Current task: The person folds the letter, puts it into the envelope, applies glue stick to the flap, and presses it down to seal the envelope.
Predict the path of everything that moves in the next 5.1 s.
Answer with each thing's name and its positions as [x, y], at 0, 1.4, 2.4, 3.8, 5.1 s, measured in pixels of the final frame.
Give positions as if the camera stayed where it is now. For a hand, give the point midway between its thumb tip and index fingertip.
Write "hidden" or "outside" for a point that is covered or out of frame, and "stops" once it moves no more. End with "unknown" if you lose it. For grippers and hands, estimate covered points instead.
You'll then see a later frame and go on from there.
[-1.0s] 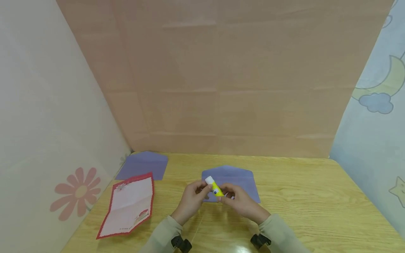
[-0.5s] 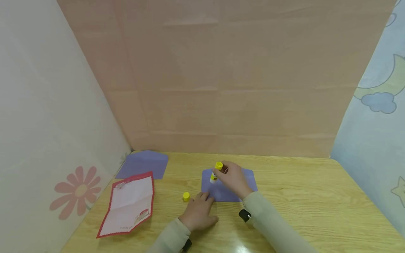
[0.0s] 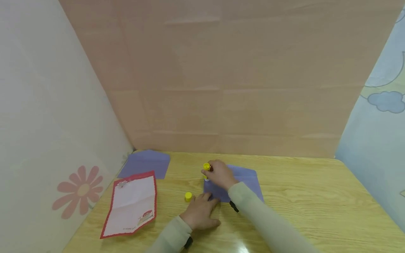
yellow glue stick: [207, 172] [232, 177] [257, 175] [242, 181] [226, 194]
yellow glue stick cap: [189, 197] [189, 197] [189, 197] [190, 195] [213, 188]
left hand: [224, 214] [225, 215] [224, 215] [194, 200] [215, 190]
right hand: [206, 171] [232, 178] [260, 176] [247, 182] [232, 199]

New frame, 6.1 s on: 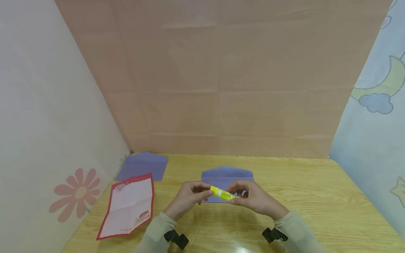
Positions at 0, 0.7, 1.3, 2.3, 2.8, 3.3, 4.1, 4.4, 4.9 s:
yellow glue stick: [227, 195] [225, 198] [225, 197] [251, 189] [270, 184] stops
yellow glue stick cap: [215, 190] [214, 194] [216, 194] [253, 177] [272, 175] stops
purple envelope: [227, 183] [227, 183] [227, 183] [227, 183] [227, 183] [227, 183] [228, 194] stops
left hand: [216, 193] [216, 196] [217, 197] [211, 197] [210, 202] [211, 202] [209, 203] [208, 193] [208, 189]
right hand: [231, 200] [229, 202] [229, 202] [254, 189] [274, 185] [275, 195] [254, 205] [251, 194] [248, 189]

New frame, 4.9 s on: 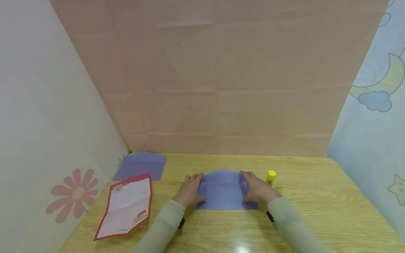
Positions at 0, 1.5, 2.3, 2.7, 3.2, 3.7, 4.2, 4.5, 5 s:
left hand: [207, 189] [222, 201] [224, 202] [213, 198] [204, 196] [202, 201] [211, 210] [219, 219] [219, 217]
right hand: [247, 188] [232, 202] [233, 201] [241, 200] [251, 197] [255, 197] [245, 205] [235, 214] [233, 205]

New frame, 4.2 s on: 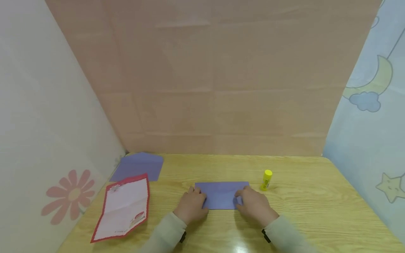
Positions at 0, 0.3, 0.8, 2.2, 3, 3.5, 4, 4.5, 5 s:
purple envelope: [222, 195] [223, 193] [224, 186] [222, 169] [226, 169] stops
red-bordered letter paper: [124, 208] [124, 208] [124, 208] [124, 208] [124, 208] [125, 207] [127, 208] [127, 207] [143, 206]
left hand: [207, 209] [215, 219] [215, 216] [215, 216] [150, 192] [107, 206] [113, 204] [112, 212] [121, 205]
right hand: [241, 205] [231, 214] [230, 204] [228, 183] [240, 199] stops

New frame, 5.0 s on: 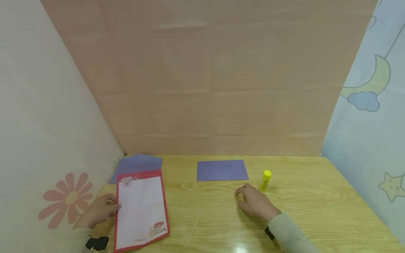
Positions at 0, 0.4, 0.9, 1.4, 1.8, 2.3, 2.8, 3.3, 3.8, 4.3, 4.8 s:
red-bordered letter paper: [141, 208] [164, 204] [196, 200] [214, 194] [217, 190] [217, 192] [221, 201] [220, 205] [216, 204] [216, 206] [219, 200]
left hand: [119, 208] [141, 202] [173, 197] [191, 192] [196, 194] [196, 193] [198, 189] [201, 192] [203, 192] [202, 192] [204, 187]
right hand: [241, 202] [241, 200] [230, 195] [238, 191] [240, 186] [240, 185] [240, 184] [237, 188] [236, 191] [236, 189] [241, 186]

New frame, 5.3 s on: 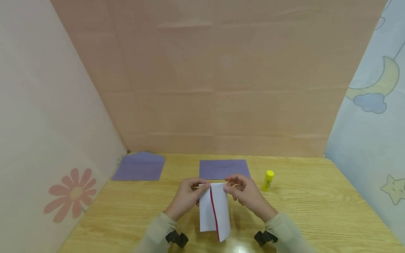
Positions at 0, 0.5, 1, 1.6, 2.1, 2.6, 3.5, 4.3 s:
red-bordered letter paper: [216, 209] [217, 209] [224, 214] [225, 207] [224, 210] [223, 205] [219, 201] [217, 196]
left hand: [214, 188] [215, 186] [220, 197] [217, 194] [218, 193] [215, 191] [212, 189] [209, 186]
right hand: [228, 188] [228, 190] [227, 191] [228, 192] [227, 196] [229, 198] [231, 196] [233, 192]

